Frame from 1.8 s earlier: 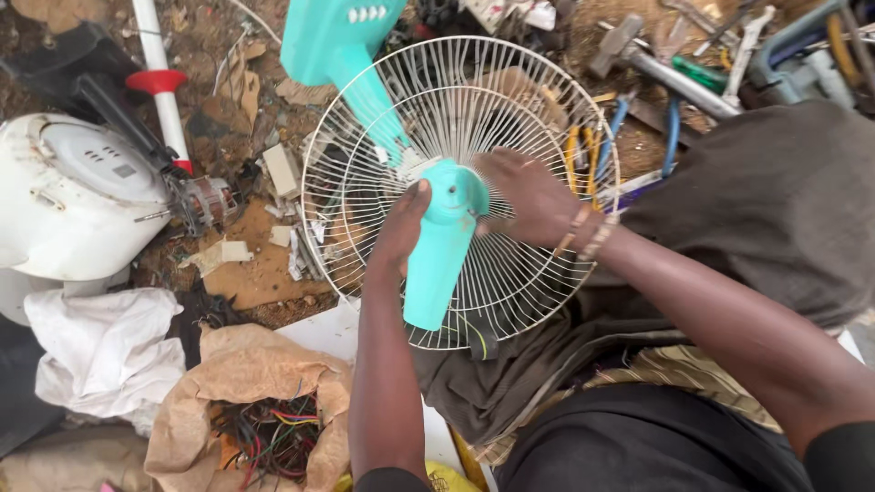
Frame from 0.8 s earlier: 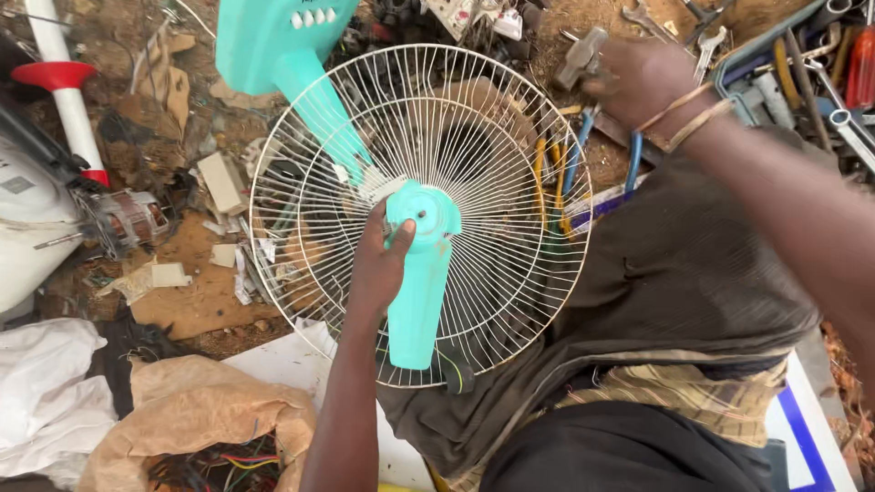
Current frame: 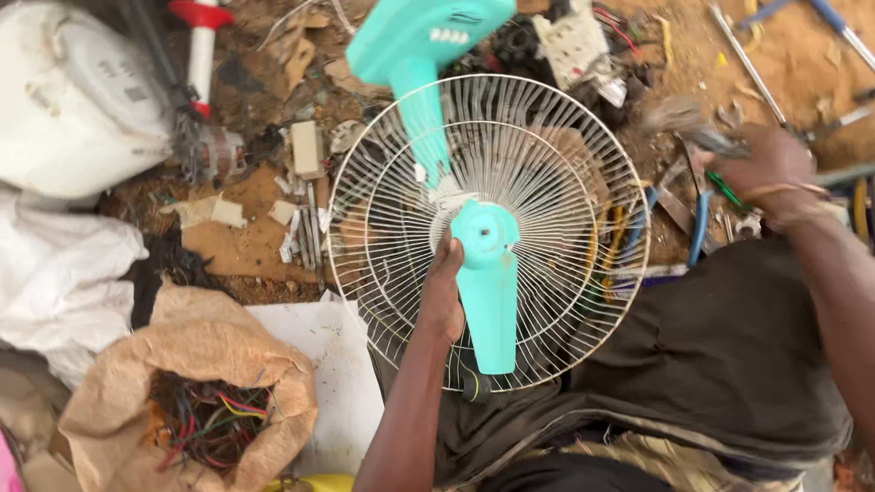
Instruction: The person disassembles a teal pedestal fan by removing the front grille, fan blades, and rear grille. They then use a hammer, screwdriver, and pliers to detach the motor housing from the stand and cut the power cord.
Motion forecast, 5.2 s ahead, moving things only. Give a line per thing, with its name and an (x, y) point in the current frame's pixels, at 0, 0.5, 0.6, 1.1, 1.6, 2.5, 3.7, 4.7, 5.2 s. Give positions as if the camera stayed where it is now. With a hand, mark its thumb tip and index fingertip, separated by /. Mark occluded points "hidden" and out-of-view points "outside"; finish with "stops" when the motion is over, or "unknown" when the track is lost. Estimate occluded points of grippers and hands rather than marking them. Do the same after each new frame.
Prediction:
teal fan blade: (488, 284) (523, 273) (510, 277) (527, 274) (467, 255) (633, 342) hidden hidden hidden
white wire fan grille: (488, 232) (488, 232) (488, 232) (488, 232) (488, 232) (467, 232) (454, 228) hidden hidden
steel hammer: (727, 145) (564, 290) (570, 284) (603, 295) (738, 214) (624, 230) stops
left hand: (460, 242)/(465, 217) (465, 231)/(484, 207) (460, 232)/(478, 207) (483, 232)/(492, 195) (443, 241)/(400, 200) (471, 235)/(446, 188) (327, 263)/(292, 247) (419, 334)/(393, 282) (440, 337)/(416, 298)
right hand: (710, 157)/(724, 148) (600, 281)/(579, 287) (576, 285)/(573, 290) (606, 290)/(600, 281) (722, 197)/(721, 193) (647, 335)/(661, 294) unknown

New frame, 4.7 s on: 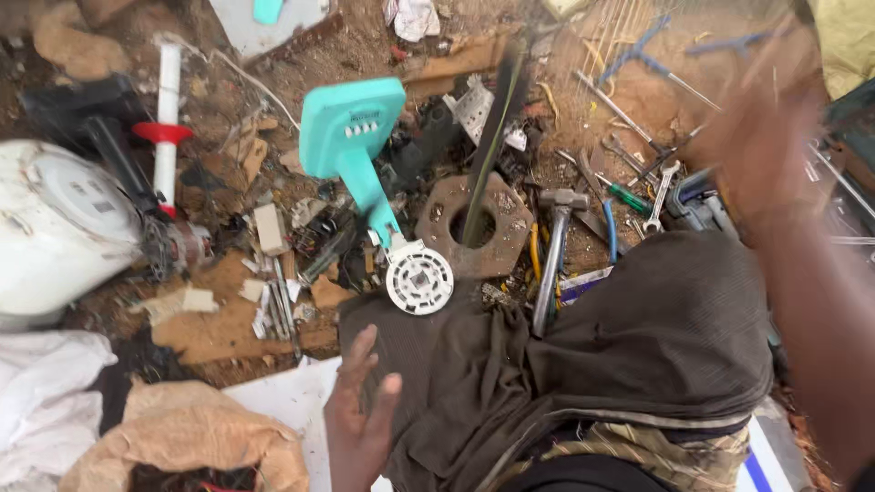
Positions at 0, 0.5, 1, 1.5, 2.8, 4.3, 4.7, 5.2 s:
teal fan stand with motor: (357, 169) (357, 169) (361, 188) (368, 194) (378, 174) (385, 185) stops
small white knob: (373, 238) (373, 238) (373, 238) (370, 253) (381, 241) (400, 248) (404, 247) (409, 245)
left hand: (393, 378)/(362, 335) (418, 383)/(390, 352) (404, 259)/(395, 268) (412, 253)/(411, 261) (418, 226)/(410, 229) (445, 234)/(431, 234) (443, 232)/(435, 232) (437, 233)/(425, 233)
right hand: (710, 132)/(715, 83) (537, 259)/(529, 256) (548, 282)/(543, 279) (511, 304)/(509, 292) (461, 270)/(458, 265) (588, 291)/(592, 284) (570, 298)/(576, 290) (564, 299)/(569, 294)

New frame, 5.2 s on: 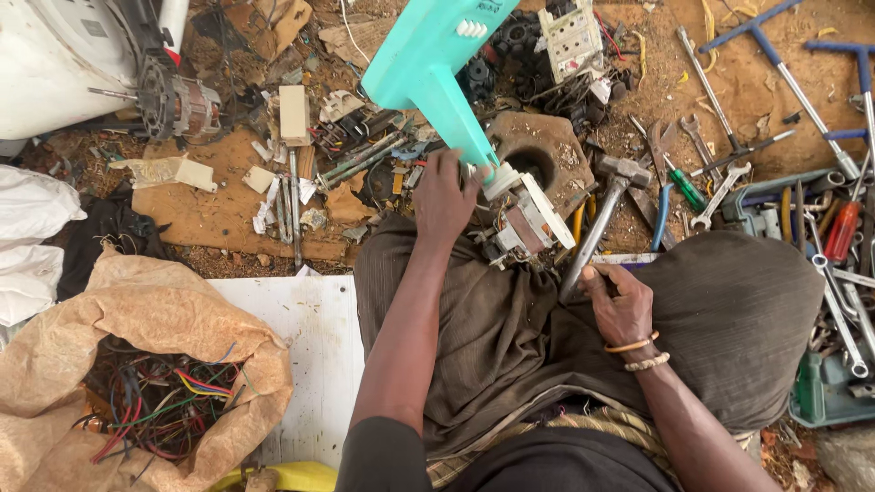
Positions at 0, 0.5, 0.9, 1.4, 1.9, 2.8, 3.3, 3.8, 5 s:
teal fan stand with motor: (440, 96) (439, 100) (437, 100) (439, 101) (439, 99) (435, 97) (449, 104) (403, 109) (442, 72)
small white knob: (469, 169) (471, 169) (470, 171) (469, 174) (444, 160) hidden hidden hidden hidden
left hand: (475, 167)/(462, 164) (477, 171)/(463, 171) (463, 170)/(454, 173) (465, 180)/(468, 166) (456, 164)/(450, 156) (401, 220)/(380, 214) (488, 127)/(456, 137) (416, 119)/(452, 114) (463, 107)/(449, 92)
right hand: (584, 271)/(587, 268) (580, 272)/(582, 268) (578, 271)/(581, 269) (575, 271)/(578, 269) (575, 271)/(578, 268) (571, 236)/(575, 216) (589, 209)/(584, 214) (593, 172)/(594, 170) (624, 166)/(632, 183)

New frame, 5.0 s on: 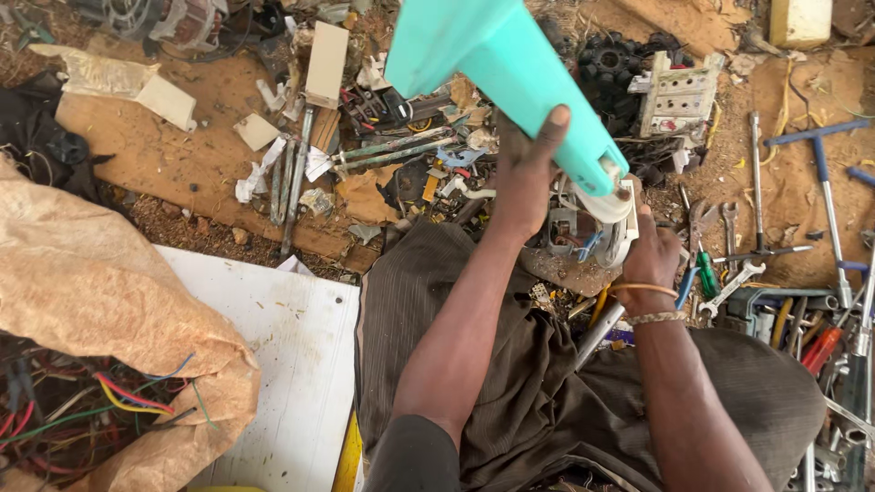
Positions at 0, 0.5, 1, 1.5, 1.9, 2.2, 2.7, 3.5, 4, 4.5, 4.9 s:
teal fan stand with motor: (517, 61) (517, 116) (442, 93) (420, 91) (428, 91) (431, 88) (432, 88) (456, 100) (494, 96) (491, 106) (468, 99)
green screwdriver with steel shaft: (703, 258) (703, 258) (703, 258) (675, 257) (673, 258) (686, 267) (821, 305) (701, 242) (696, 214) (701, 206) (697, 183)
left hand: (556, 122)/(520, 88) (606, 138)/(580, 127) (560, 157)/(534, 117) (535, 179)/(517, 128) (534, 169)/(513, 132) (543, 159)/(510, 118) (554, 141)/(478, 102) (572, 149)/(514, 118) (581, 143)/(517, 109) (585, 141)/(567, 131) (570, 136)/(524, 115)
right hand: (646, 218)/(645, 235) (701, 296)/(703, 288) (722, 300)/(725, 296) (668, 288)/(675, 272) (665, 285)/(680, 273) (678, 298)/(692, 294) (804, 332)/(798, 337) (692, 270)/(706, 244) (694, 241)/(690, 204) (707, 222)/(711, 210) (712, 227)/(686, 179)

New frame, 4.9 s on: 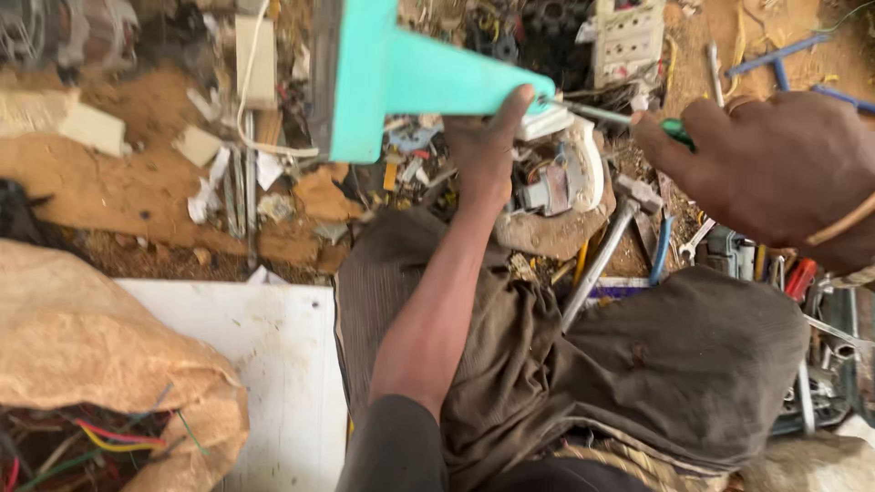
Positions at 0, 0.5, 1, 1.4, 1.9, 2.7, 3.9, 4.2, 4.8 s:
teal fan stand with motor: (414, 74) (371, 83) (362, 78) (367, 74) (387, 73) (404, 73) (434, 87) (418, 76) (416, 93)
green screwdriver with steel shaft: (649, 124) (754, 208) (745, 199) (712, 175) stops
green screwdriver with yellow shaft: hidden hidden hidden hidden (583, 272) (621, 214) (646, 183) (628, 166) (644, 173)
left hand: (524, 96)/(475, 81) (501, 115)/(469, 85) (487, 133)/(443, 89) (496, 131)/(459, 88) (513, 120)/(490, 90) (520, 106)/(492, 76) (540, 116)/(518, 86) (523, 105)/(464, 79) (527, 105)/(497, 69)
right hand: (679, 168)/(646, 122) (727, 228)/(736, 212) (689, 224)/(703, 215) (549, 325)/(560, 305) (573, 290)/(599, 270) (629, 244)/(642, 209) (670, 218)/(668, 180) (655, 202)/(652, 146) (667, 191)/(663, 176)

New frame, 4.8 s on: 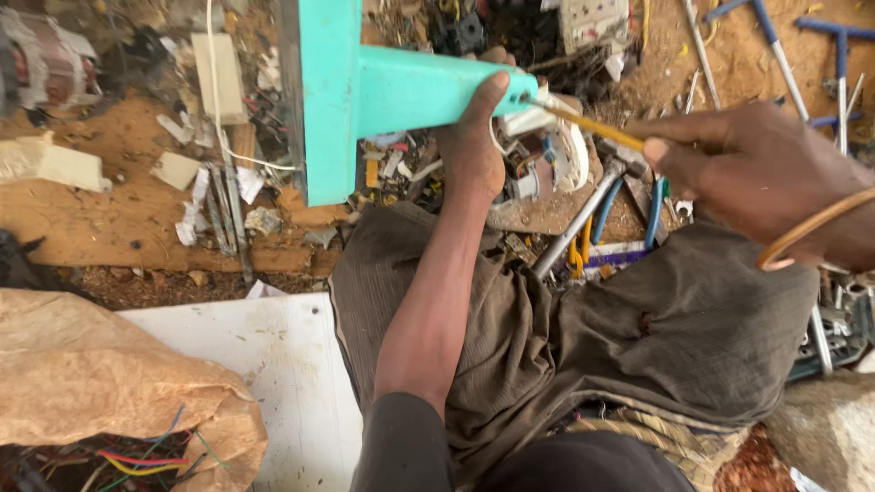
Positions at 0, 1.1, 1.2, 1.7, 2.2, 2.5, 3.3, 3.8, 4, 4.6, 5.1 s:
teal fan stand with motor: (390, 90) (354, 103) (354, 97) (361, 87) (356, 82) (366, 73) (368, 77) (366, 77) (366, 78) stops
green screwdriver with yellow shaft: (632, 142) (581, 95) (576, 102) (606, 40) (559, 27) (557, 23) (569, 32) (543, 36) (541, 47) (546, 41) (566, 41)
left hand: (503, 87)/(470, 53) (469, 87)/(447, 71) (465, 83)/(440, 69) (469, 76)/(443, 62) (458, 74)/(447, 73) (462, 74)/(456, 76) (466, 83)/(453, 86) (465, 85)/(454, 89) stops
right hand: (656, 159)/(652, 142) (637, 139)/(594, 88) (612, 124)/(592, 76) (589, 37)/outside (583, 32)/outside (577, 33)/outside (608, 23)/(629, 13) (575, 31)/outside (564, 38)/(600, 3) (581, 28)/(593, 18) (593, 27)/(614, 22)

